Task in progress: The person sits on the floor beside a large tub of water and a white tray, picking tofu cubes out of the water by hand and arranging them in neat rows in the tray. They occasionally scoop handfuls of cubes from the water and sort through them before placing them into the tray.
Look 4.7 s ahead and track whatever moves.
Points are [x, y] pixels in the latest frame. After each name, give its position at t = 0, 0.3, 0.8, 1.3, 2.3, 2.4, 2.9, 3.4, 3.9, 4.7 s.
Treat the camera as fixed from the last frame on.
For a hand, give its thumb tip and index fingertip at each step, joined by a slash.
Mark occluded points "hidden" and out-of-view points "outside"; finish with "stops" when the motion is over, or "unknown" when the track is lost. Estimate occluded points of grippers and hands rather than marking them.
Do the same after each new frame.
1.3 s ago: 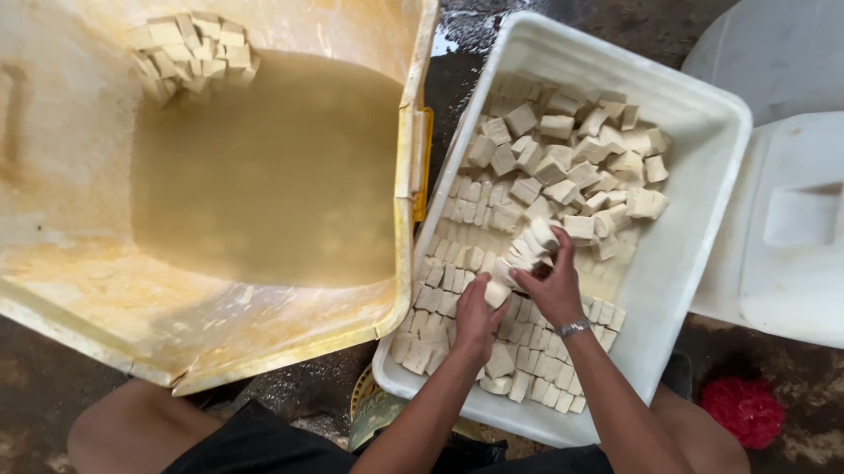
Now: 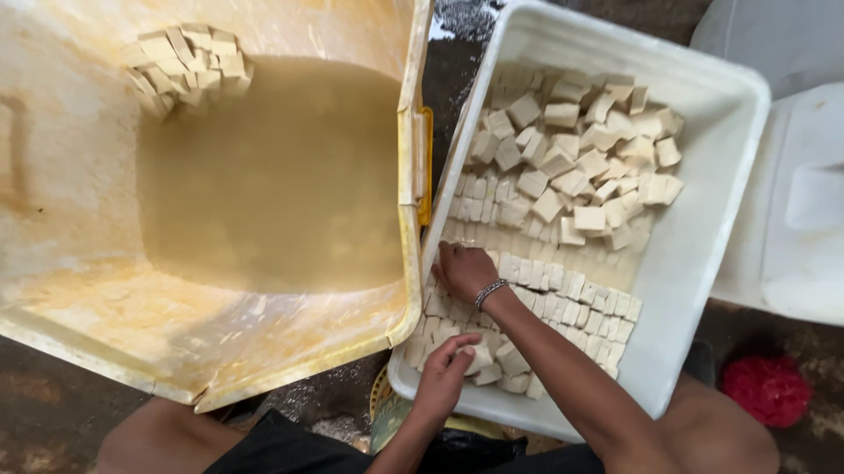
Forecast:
white tofu cube: [477, 355] [505, 291] hidden hidden hidden hidden hidden hidden hidden hidden
white tofu cube: [547, 205] [547, 205] [547, 205] [547, 205] [547, 205] [545, 206] [516, 223] [544, 241] [584, 259] hidden
white tofu cube: [589, 219] [589, 219] [589, 219] [578, 218] [596, 252] [587, 242] [581, 253] [606, 279] stops
left hand: [471, 349]/[480, 338] [496, 300]/[495, 285] [505, 280]/[489, 270] [551, 301]/[542, 284] [554, 243]/[551, 220] [543, 226]/[535, 207] [511, 230]/[508, 235] [538, 243]/[535, 237] [565, 231]/[575, 254] [581, 242]/[585, 212]
right hand: [439, 255]/[447, 236] [507, 293]/[498, 261] [573, 235]/[579, 205] [572, 237]/[567, 209] [595, 274]/[584, 266] [575, 255]/[572, 252] [573, 259]/[577, 263] [595, 226]/[614, 221] [585, 279]/[586, 260] [606, 236]/[628, 218]

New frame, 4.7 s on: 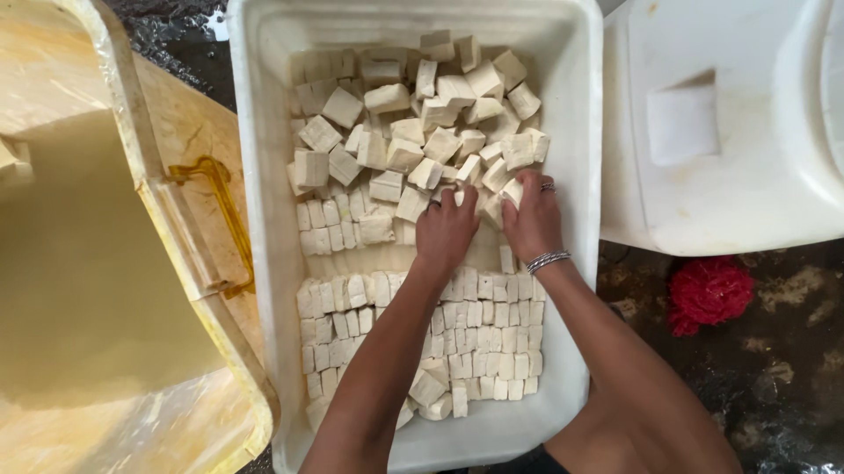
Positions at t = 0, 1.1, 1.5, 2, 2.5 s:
handful of white tofu cubes: [505, 200] [455, 266] [474, 219] [468, 244] [474, 253]
left hand: [479, 219]/[472, 186] [425, 237]/[462, 249] [388, 235]/[384, 206] [453, 246]/[447, 229] [464, 259]/[464, 229]
right hand: [501, 205]/[516, 180] [456, 293]/[455, 246] [482, 243]/[469, 205] [505, 264]/[467, 248] [488, 270]/[484, 240]

